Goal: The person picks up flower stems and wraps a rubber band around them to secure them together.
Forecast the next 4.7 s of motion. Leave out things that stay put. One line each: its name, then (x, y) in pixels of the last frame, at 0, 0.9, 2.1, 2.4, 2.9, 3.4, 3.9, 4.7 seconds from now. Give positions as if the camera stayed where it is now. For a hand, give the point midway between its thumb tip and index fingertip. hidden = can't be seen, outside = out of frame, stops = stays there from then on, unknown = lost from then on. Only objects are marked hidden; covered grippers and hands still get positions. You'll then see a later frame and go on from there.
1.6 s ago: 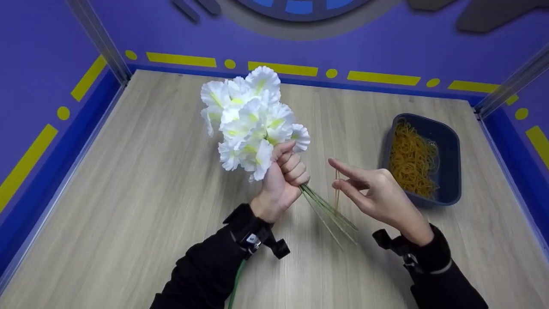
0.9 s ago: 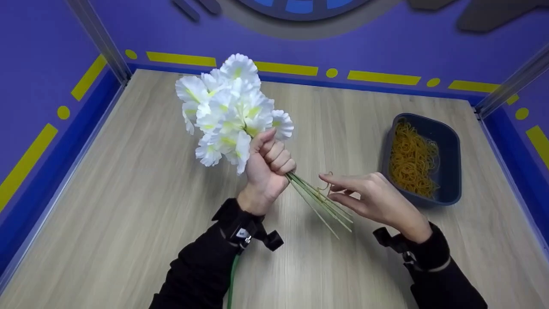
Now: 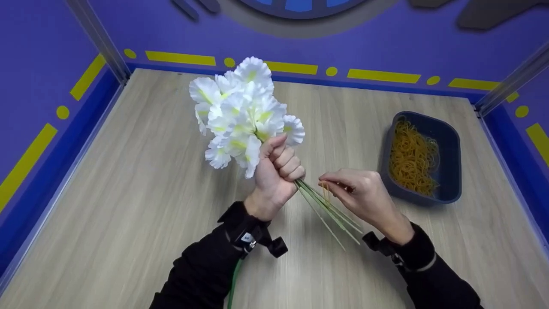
bunch of white flowers: (248, 124) (223, 123) (222, 121) (229, 118) (243, 120) (241, 122) (217, 121) (180, 118)
yellow rubber band: (327, 195) (307, 200) (323, 218) (327, 203) (329, 197) (325, 200) (302, 210) (291, 188)
left hand: (280, 151) (258, 144) (262, 147) (270, 150) (277, 153) (276, 152) (256, 147) (229, 136)
right hand: (325, 185) (298, 216) (324, 229) (335, 205) (334, 190) (321, 190) (296, 217) (296, 234)

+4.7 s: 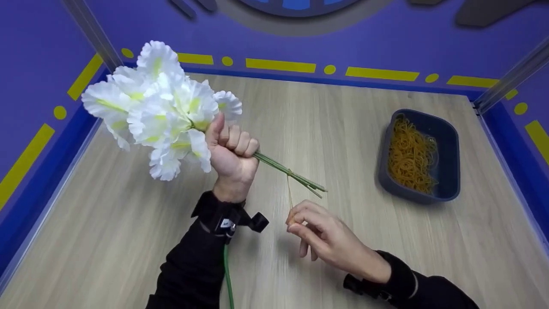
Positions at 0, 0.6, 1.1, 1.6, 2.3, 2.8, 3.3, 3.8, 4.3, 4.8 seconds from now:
bunch of white flowers: (178, 117) (203, 110) (225, 118) (200, 121) (184, 122) (180, 119) (176, 116) (175, 116) (177, 114) (183, 112)
yellow rubber band: (289, 187) (311, 187) (317, 202) (304, 193) (293, 188) (296, 188) (303, 177) (303, 175) (302, 177) (303, 182)
left hand: (227, 135) (251, 140) (267, 151) (245, 146) (232, 139) (231, 138) stops
right hand: (295, 233) (334, 200) (315, 195) (297, 212) (289, 228) (304, 227) (338, 202) (347, 196) (348, 195) (339, 198)

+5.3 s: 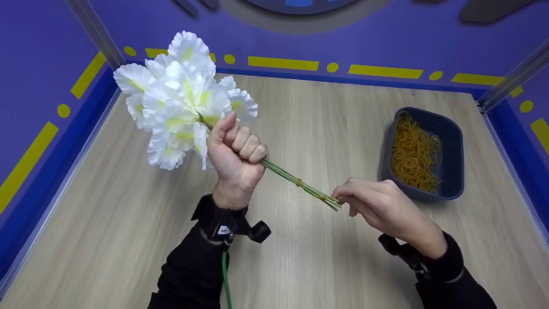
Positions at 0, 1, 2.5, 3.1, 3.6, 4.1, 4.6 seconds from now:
bunch of white flowers: (189, 109) (216, 116) (239, 118) (253, 120) (252, 118) stops
yellow rubber band: (305, 186) (314, 195) (314, 202) (311, 209) (310, 208) hidden hidden
left hand: (233, 136) (256, 143) (274, 143) (284, 147) stops
right hand: (341, 203) (325, 196) (321, 207) (316, 215) stops

